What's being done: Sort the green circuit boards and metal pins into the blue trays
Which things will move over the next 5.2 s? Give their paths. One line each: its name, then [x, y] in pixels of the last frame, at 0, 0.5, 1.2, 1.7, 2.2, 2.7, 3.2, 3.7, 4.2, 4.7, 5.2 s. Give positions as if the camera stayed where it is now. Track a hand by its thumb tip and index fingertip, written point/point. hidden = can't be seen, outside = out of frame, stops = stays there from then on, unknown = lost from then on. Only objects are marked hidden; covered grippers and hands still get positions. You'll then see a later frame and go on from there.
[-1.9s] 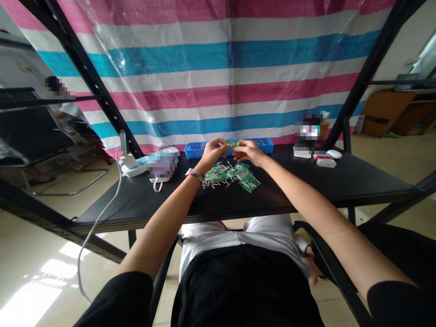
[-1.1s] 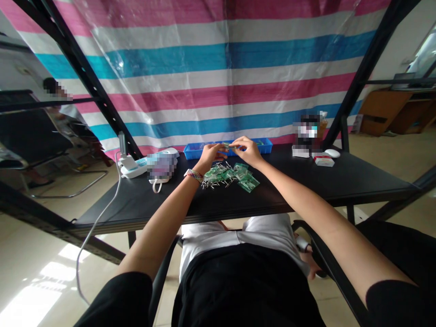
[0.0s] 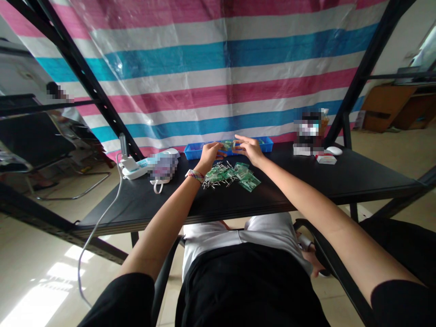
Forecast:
small bagged green circuit board: [229, 145] [246, 135] [252, 142] [250, 142] hidden hidden hidden hidden hidden hidden hidden
clear bag of metal pins: hidden hidden hidden hidden [231, 146] [229, 147] [230, 147] [211, 148] [205, 146] stops
small bagged green circuit board: hidden hidden hidden hidden hidden hidden hidden [203, 173] [203, 173] [202, 164] [223, 151]
left hand: [224, 144]/[224, 147] [225, 150]/[227, 151] [226, 164]/[230, 166] [226, 162]/[228, 163] [231, 146]/[228, 146] [227, 141]/[225, 151] [225, 146]/[225, 149] [215, 153]/[212, 156] [212, 174]/[212, 168] [206, 160]/[207, 158] [221, 143]/[217, 141]
right hand: [237, 142]/[233, 139] [247, 133]/[250, 135] [259, 141]/[258, 143] [257, 138]/[254, 139] [232, 144]/[234, 150] [232, 146]/[236, 147] [234, 144]/[239, 144] [237, 146]/[235, 149] [235, 151]/[234, 153] [234, 151]/[233, 153] [224, 151]/[228, 150]

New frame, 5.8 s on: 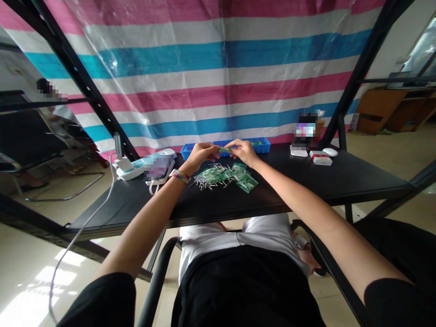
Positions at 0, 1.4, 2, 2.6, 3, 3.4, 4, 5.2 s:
small bagged green circuit board: [223, 150] [231, 144] [260, 138] [266, 132] [261, 143] hidden hidden hidden
small bagged green circuit board: hidden [208, 174] [208, 174] [207, 171] [203, 167] [208, 154] [222, 150] [223, 154]
left hand: [222, 147]/[219, 151] [219, 150]/[220, 152] [215, 166]/[213, 166] [211, 167]/[212, 167] [206, 158]/[207, 160] [207, 148]/[209, 146] [220, 144]/[216, 156] [223, 149]/[220, 153]
right hand: [225, 150]/[227, 150] [234, 143]/[237, 143] [265, 139]/[262, 138] [270, 134]/[266, 132] [263, 142]/[263, 143] [254, 141]/[252, 139] [223, 149]/[225, 149] [224, 152]/[227, 150]

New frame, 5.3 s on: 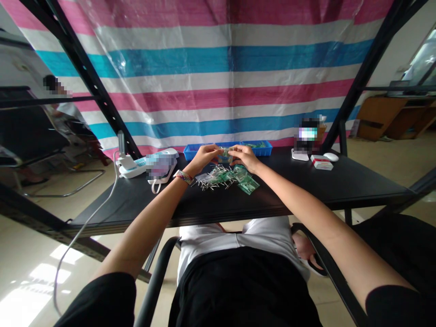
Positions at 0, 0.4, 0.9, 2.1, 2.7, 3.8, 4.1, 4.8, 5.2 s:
small bagged green circuit board: [225, 155] [226, 155] [250, 144] [253, 144] [253, 144] hidden hidden hidden hidden
small bagged green circuit board: [240, 170] [240, 170] [240, 170] [240, 170] [240, 169] [231, 153] [228, 155] [232, 150] [227, 147]
left hand: [225, 151]/[221, 155] [225, 151]/[221, 156] [228, 169]/[229, 168] [227, 169]/[229, 169] [226, 169]/[227, 167] [229, 154]/[226, 155] [228, 154]/[224, 156] [228, 149]/[228, 158] [229, 152]/[223, 152]
right hand: [227, 152]/[228, 151] [227, 152]/[230, 151] [253, 143]/[253, 144] [241, 164]/[240, 165] [239, 166]/[239, 164] [231, 149]/[234, 145] [227, 156]/[230, 153] [228, 153]/[232, 151] [232, 149]/[231, 143]

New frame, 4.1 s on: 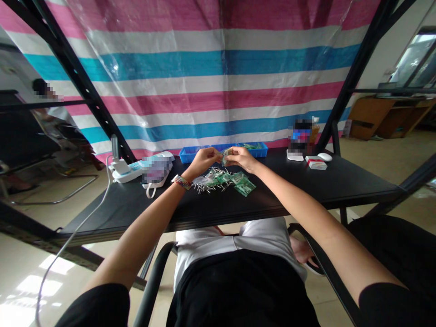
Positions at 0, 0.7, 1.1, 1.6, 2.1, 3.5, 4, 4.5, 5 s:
small bagged green circuit board: [224, 158] [228, 153] [223, 150] [224, 151] [225, 154] [246, 146] [246, 146] hidden hidden
small bagged green circuit board: hidden hidden hidden hidden [228, 176] [228, 176] [232, 175] [231, 159] [224, 150]
left hand: [224, 157]/[220, 159] [224, 152]/[224, 161] [225, 155]/[220, 155] [221, 148]/[224, 160] [224, 155]/[223, 155] [229, 168]/[232, 165] [237, 182]/[243, 175] [230, 164]/[229, 156] [226, 155]/[217, 156]
right hand: [223, 159]/[226, 155] [224, 156]/[228, 154] [228, 152]/[227, 146] [226, 153]/[228, 150] [228, 150]/[227, 145] [250, 149]/[247, 149] [250, 148]/[246, 145] [242, 148]/[239, 149] [224, 154]/[228, 154]

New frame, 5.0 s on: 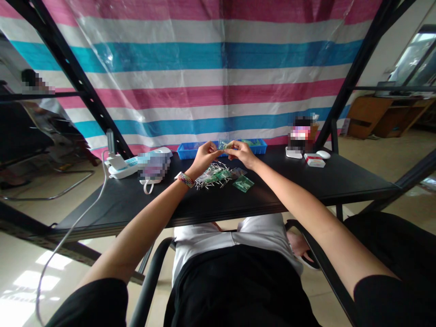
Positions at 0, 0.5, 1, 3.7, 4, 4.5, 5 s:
small bagged green circuit board: [223, 146] [222, 154] [223, 154] [251, 139] [251, 139] hidden hidden
larger bagged green circuit board: [243, 183] [243, 183] [243, 183] [254, 200] [246, 169] [221, 143] [226, 143]
left hand: [225, 151]/[216, 153] [225, 151]/[222, 150] [223, 147]/[221, 151] [190, 187]/[199, 207] [246, 155]/[244, 152] [220, 143]/[214, 144] [225, 145]/[221, 150]
right hand: [223, 151]/[227, 150] [223, 152]/[223, 150] [223, 153]/[227, 151] [255, 210]/[247, 205] [244, 172]/[244, 162] [219, 146]/[225, 144] [228, 147]/[228, 146]

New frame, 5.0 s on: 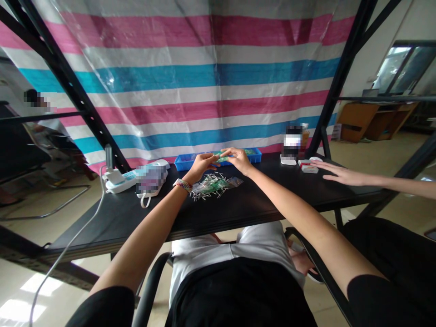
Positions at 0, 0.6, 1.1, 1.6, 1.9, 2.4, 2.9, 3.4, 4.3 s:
larger bagged green circuit board: [221, 155] [221, 160] [227, 155] [249, 153] stops
clear bag of metal pins: [235, 181] [235, 181] [235, 181] [235, 181] [235, 181] [235, 181] [222, 158] [222, 160] [217, 158]
left hand: [221, 156]/[217, 161] [221, 157]/[216, 162] [219, 158]/[219, 161] [225, 175]/[228, 177] [233, 185]/[234, 178] [237, 182]/[237, 180] [223, 154]/[224, 160] [219, 152]/[219, 165] [212, 155]/[211, 154]
right hand: [224, 158]/[224, 156] [222, 157]/[225, 157] [230, 151]/[234, 152] [259, 150]/[257, 149] [259, 149]/[258, 150] [256, 149]/[256, 144] [224, 155]/[227, 157] [222, 160]/[225, 159] [221, 166]/[222, 162]

